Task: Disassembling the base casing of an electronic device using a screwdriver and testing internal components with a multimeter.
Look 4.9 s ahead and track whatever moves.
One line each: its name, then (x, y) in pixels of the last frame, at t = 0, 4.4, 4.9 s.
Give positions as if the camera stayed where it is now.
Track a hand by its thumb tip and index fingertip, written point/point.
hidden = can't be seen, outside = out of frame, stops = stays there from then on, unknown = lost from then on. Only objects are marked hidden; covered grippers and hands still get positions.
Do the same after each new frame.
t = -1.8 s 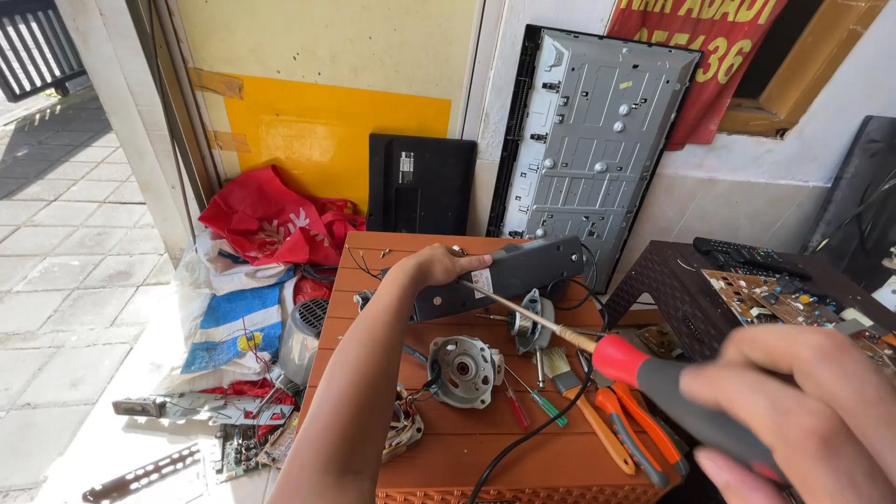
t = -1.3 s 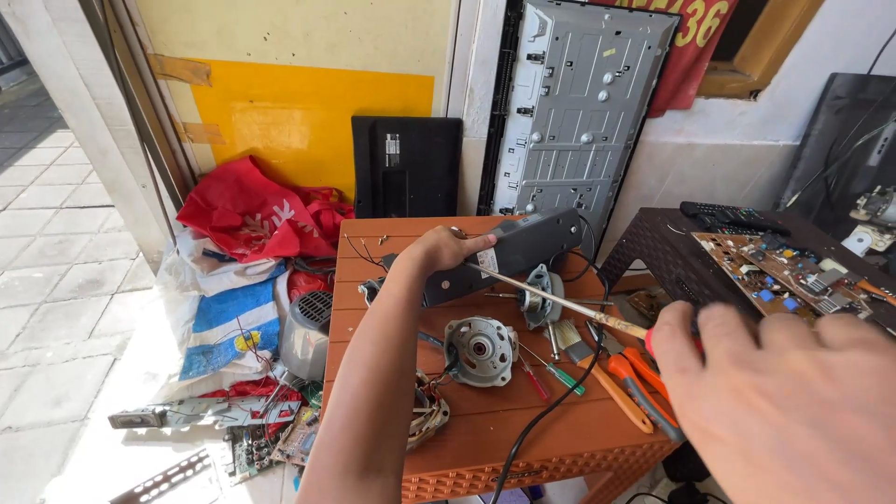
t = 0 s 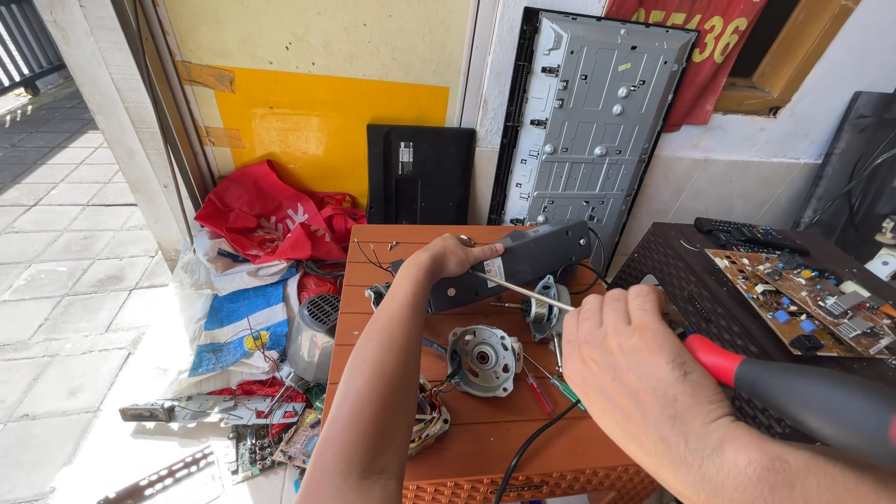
left hand: (507, 244)/(476, 252) (492, 271)/(477, 255) (492, 274)/(476, 258)

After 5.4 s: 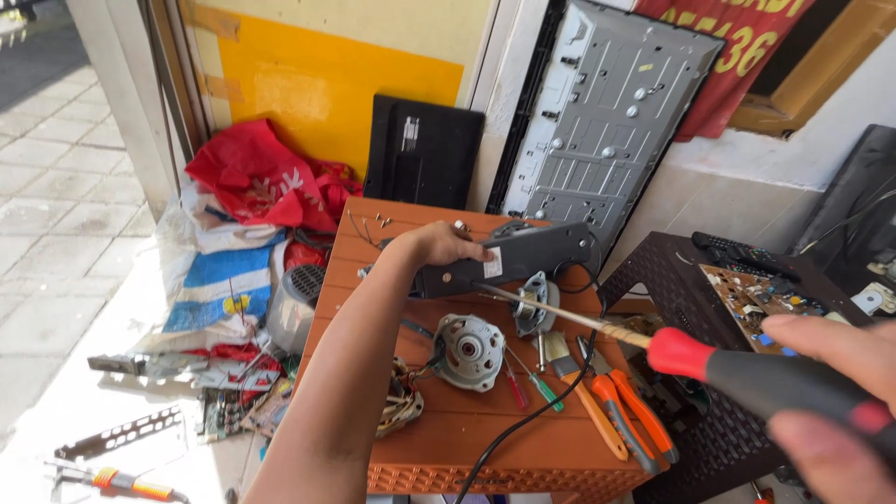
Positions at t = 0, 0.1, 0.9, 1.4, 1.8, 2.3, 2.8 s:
long screwdriver with red and black handle: (672, 351) (653, 371) (672, 348) (703, 358) (650, 339) (570, 347) (600, 354)
right hand: (786, 422)/(779, 320) (748, 442)/(757, 345) (720, 417)/(714, 356) (656, 342)/(659, 319) (636, 315)/(615, 311) (571, 323)/(563, 342) (606, 361)/(561, 335)

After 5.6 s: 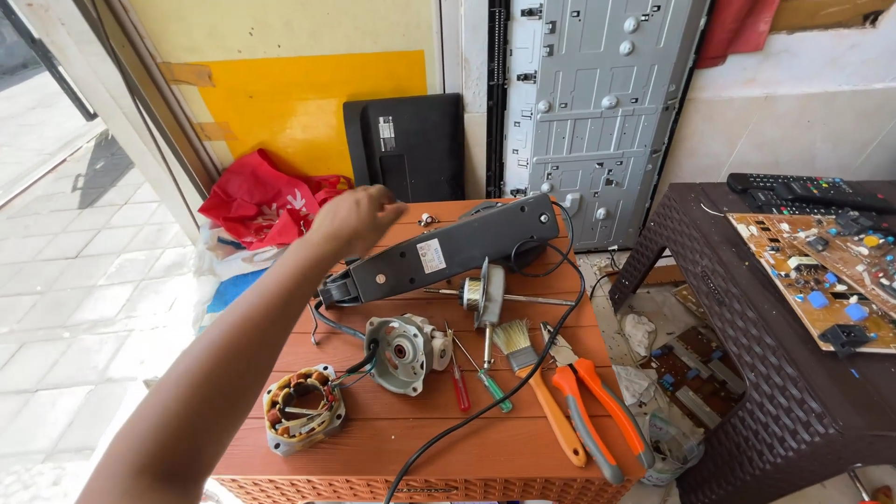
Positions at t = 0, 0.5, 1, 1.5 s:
left hand: (404, 209)/(386, 206) (204, 277)/(212, 250) (305, 236)/(309, 224) (429, 312)/(429, 237)

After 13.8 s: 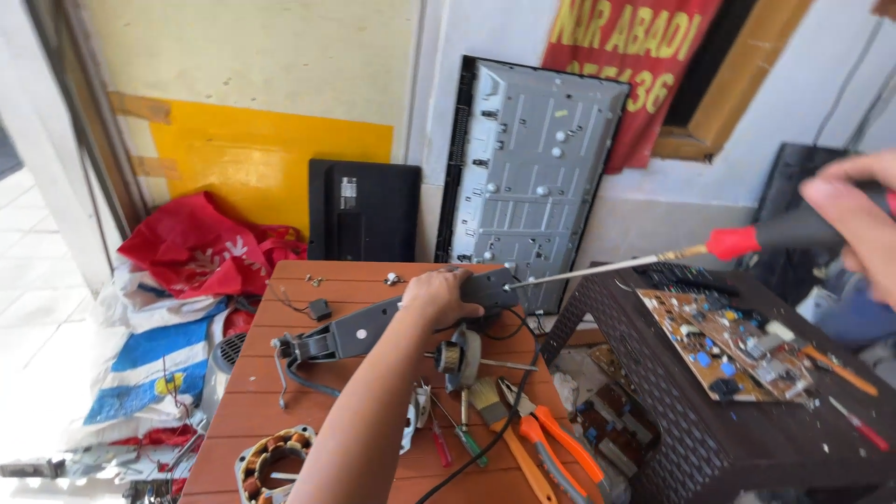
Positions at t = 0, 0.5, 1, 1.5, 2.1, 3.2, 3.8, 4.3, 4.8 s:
long screwdriver with red and black handle: hidden (716, 246) (715, 260) (722, 246) (717, 233) (726, 232) (741, 241) (719, 226) (719, 249)

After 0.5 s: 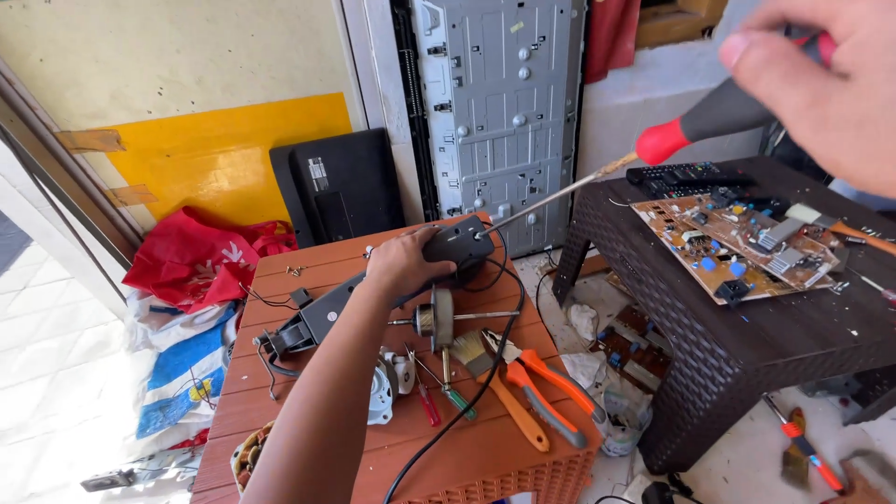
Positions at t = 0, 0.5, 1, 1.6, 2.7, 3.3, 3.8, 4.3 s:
long screwdriver with red and black handle: (655, 144) (645, 164) (649, 145) (648, 129) (608, 133) (622, 140) (601, 127) (655, 148)
right hand: (731, 49)/(760, 62) (703, 124)/(732, 64) (718, 108)/(733, 48) (711, 11)/(724, 34) (658, 62)/(662, 44) (686, 114)/(653, 89) (677, 107)/(628, 97) (762, 133)/(750, 92)

